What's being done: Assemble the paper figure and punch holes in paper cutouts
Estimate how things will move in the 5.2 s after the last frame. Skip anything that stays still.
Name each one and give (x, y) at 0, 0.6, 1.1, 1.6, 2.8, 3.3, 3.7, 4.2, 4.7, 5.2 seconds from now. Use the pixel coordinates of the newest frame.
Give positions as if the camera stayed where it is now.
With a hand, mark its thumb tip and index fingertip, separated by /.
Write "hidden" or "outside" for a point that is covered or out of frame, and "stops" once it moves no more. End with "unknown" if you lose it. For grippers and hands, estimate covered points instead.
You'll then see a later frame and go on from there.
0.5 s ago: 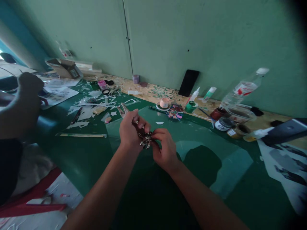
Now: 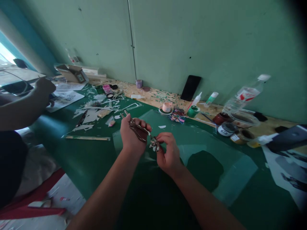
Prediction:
metal plier hole punch: (134, 126) (135, 125) (146, 128) (162, 128) (165, 133) (165, 141) (164, 137) (162, 133) (163, 134) (158, 138)
metal plier hole punch: (154, 144) (160, 135) (158, 130) (167, 122) (177, 123) (166, 127) (161, 128) (156, 129) stops
left hand: (131, 114)/(135, 124) (145, 123)/(140, 130) (149, 123)/(151, 130) (161, 128)/(152, 117) (162, 133)/(162, 132) (163, 139)/(159, 137) (159, 136)/(153, 134) (156, 136)/(152, 135) (155, 134)/(155, 138) (157, 136)/(153, 145)
right hand: (158, 145)/(157, 143) (160, 138)/(159, 135) (161, 131)/(161, 130) (166, 128)/(163, 130) (173, 123)/(174, 124) (168, 125)/(165, 122) (159, 133)/(160, 131) (155, 136)/(152, 132) (159, 132)/(158, 134) (161, 128)/(160, 143)

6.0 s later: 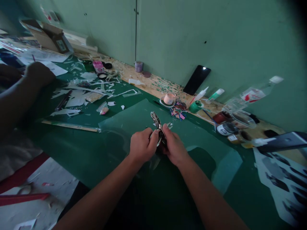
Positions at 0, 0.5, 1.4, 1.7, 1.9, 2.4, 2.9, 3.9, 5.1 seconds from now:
metal plier hole punch: (160, 135) (166, 131) (178, 131) (179, 131) (180, 131) (180, 131) (180, 132) (180, 133) (172, 137)
metal plier hole punch: (158, 125) (159, 122) (162, 123) (161, 123) (161, 124) (160, 124) (161, 123) (161, 124) (186, 125)
left hand: (156, 131)/(152, 143) (158, 131)/(154, 142) (158, 135)/(160, 140) (159, 136)/(161, 139) (159, 136)/(163, 137) (160, 137)/(164, 137) (160, 137)/(161, 140) (160, 138)/(163, 140) (160, 137)/(158, 144)
right hand: (163, 125)/(161, 140) (161, 126)/(162, 138) (158, 138)/(161, 138) (158, 138)/(159, 136) (158, 138)/(160, 136) (158, 139)/(160, 135) (160, 138)/(161, 134) (160, 138)/(160, 133) (184, 130)/(179, 127)

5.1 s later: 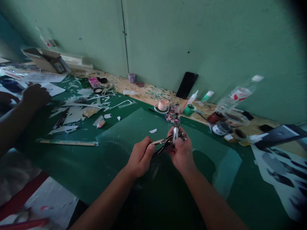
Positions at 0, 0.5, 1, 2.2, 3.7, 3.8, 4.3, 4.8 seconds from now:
metal plier hole punch: (166, 143) (146, 126) (137, 126) (157, 141) (163, 141) (163, 140) (162, 142) (156, 144)
metal plier hole punch: (176, 131) (182, 127) (155, 138) (156, 133) (154, 133) (154, 133) (152, 132) (152, 134)
left hand: (154, 145)/(153, 152) (141, 130)/(147, 129) (142, 139)/(142, 135) (164, 150)/(158, 153) (159, 162)/(161, 141) (162, 158)/(161, 141) (166, 158)/(160, 131) (162, 151)/(158, 137)
right hand: (174, 136)/(171, 134) (183, 125)/(183, 132) (159, 138)/(160, 142) (165, 133)/(161, 133) (157, 150)/(155, 140) (159, 148)/(156, 138) (165, 143)/(161, 145) (161, 141)/(161, 147)

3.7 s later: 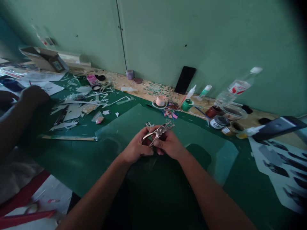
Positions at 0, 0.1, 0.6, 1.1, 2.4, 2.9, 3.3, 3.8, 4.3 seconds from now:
metal plier hole punch: (158, 134) (159, 133) (157, 134) (152, 137) (161, 133) (158, 130) (140, 135) (130, 153) (143, 156)
metal plier hole punch: (150, 127) (150, 127) (147, 125) (147, 127) (149, 127) (151, 126) (153, 132) (155, 133) (185, 158)
left hand: (155, 154)/(157, 135) (157, 150)/(157, 134) (161, 149)/(155, 124) (157, 143)/(154, 130) (163, 152)/(158, 127) (155, 135)/(157, 134) (140, 139)/(141, 140) (128, 155)/(130, 160) (142, 155)/(142, 163)
right hand: (153, 142)/(151, 134) (154, 140)/(152, 132) (159, 135)/(156, 137) (156, 133)/(157, 140) (160, 133)/(156, 127) (153, 139)/(147, 131) (156, 131)/(153, 128) (155, 135)/(157, 135) (183, 164)/(185, 156)

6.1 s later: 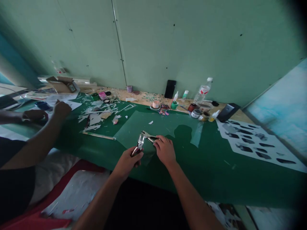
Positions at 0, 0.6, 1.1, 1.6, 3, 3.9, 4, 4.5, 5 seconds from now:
metal plier hole punch: (139, 144) (145, 143) (140, 142) (142, 142) (142, 143) (139, 132) (145, 143) (142, 135) (142, 136)
left hand: (144, 154)/(143, 152) (144, 149)/(142, 144) (140, 147)/(138, 150) (141, 146)/(137, 151) (142, 147)/(140, 151) (138, 142)/(138, 148) (141, 145)/(138, 151) (138, 142)/(136, 152) unknown

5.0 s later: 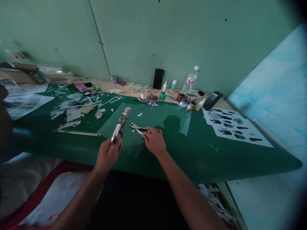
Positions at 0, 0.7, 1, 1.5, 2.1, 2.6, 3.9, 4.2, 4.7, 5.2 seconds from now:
metal plier hole punch: (130, 128) (129, 130) (130, 137) (132, 140) (129, 139) (128, 139) (138, 146) (132, 144) (132, 137) (125, 123)
right hand: (145, 135)/(144, 135) (145, 135)/(143, 135) (144, 135)/(144, 135) (136, 138)/(144, 134) (143, 135)/(143, 134) (143, 135)/(143, 133) (145, 135)/(143, 133) (145, 135)/(143, 133) (144, 135)/(143, 133) (143, 135)/(143, 135)

